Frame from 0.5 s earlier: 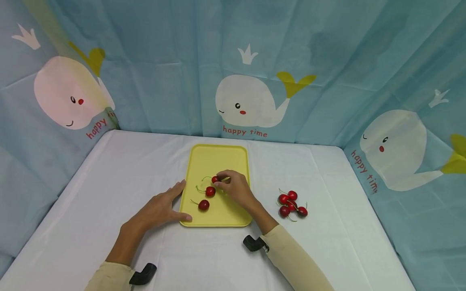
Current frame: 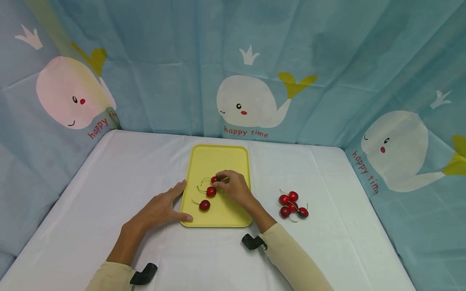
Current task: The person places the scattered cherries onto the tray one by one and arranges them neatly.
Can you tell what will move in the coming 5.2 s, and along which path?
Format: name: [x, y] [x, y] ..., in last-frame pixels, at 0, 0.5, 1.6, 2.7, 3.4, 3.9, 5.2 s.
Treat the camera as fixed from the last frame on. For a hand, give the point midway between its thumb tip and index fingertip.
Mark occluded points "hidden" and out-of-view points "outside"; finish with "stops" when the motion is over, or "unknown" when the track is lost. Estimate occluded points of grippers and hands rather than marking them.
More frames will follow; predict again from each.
right hand: [209, 181] [209, 181] [217, 182] [239, 191] [256, 197] [269, 201] [280, 216]

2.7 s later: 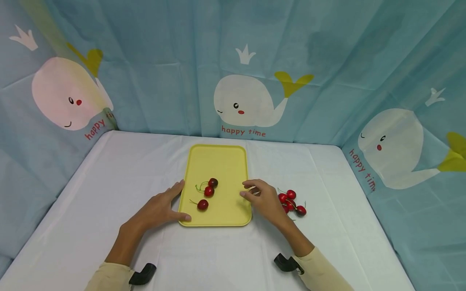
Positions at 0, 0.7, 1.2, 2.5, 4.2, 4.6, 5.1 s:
red cherry with stem: [285, 209] hidden hidden [283, 212] [277, 204] [272, 207] [260, 209]
right hand: [237, 190] [254, 196] [267, 200] [278, 214] [270, 206] [265, 208] [253, 212]

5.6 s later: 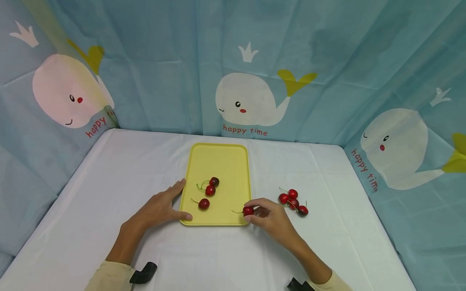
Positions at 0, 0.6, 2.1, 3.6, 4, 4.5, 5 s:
red cherry with stem: [248, 212] [235, 214] [209, 217] stops
right hand: [240, 215] [227, 217] [201, 221] [202, 217] [206, 215] [220, 211] [237, 211]

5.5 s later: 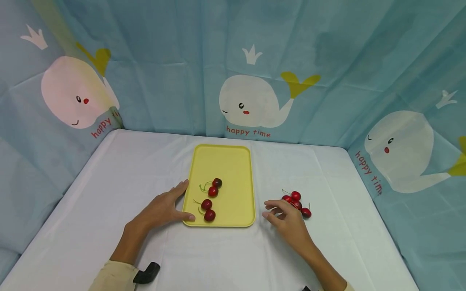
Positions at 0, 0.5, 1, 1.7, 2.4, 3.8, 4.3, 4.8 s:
red cherry with stem: [306, 213] hidden hidden [306, 212] [311, 214] [306, 202] [297, 199] [287, 195]
right hand: [260, 211] [275, 211] [293, 210] [302, 212] [307, 214] [303, 203] [293, 200] [283, 199]

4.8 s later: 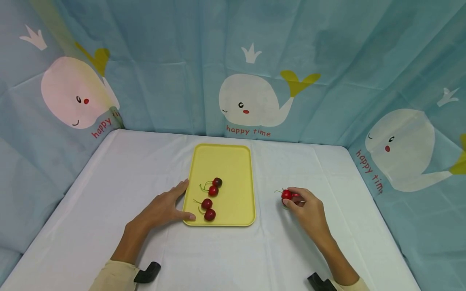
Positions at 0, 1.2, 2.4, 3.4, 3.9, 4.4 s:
red cherry with stem: [287, 195] [262, 190] [246, 186] [242, 182] stops
right hand: [283, 198] [257, 191] [240, 187] stops

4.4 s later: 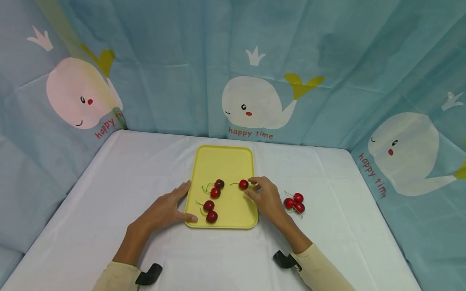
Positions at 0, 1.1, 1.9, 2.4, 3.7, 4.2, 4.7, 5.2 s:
red cherry with stem: [289, 203] [289, 203] [289, 203] [289, 203] [285, 202] [287, 196] [285, 196] [278, 198]
right hand: [242, 188] [261, 193] [278, 198] [284, 201] [280, 205] [282, 198] [280, 196] [273, 200]

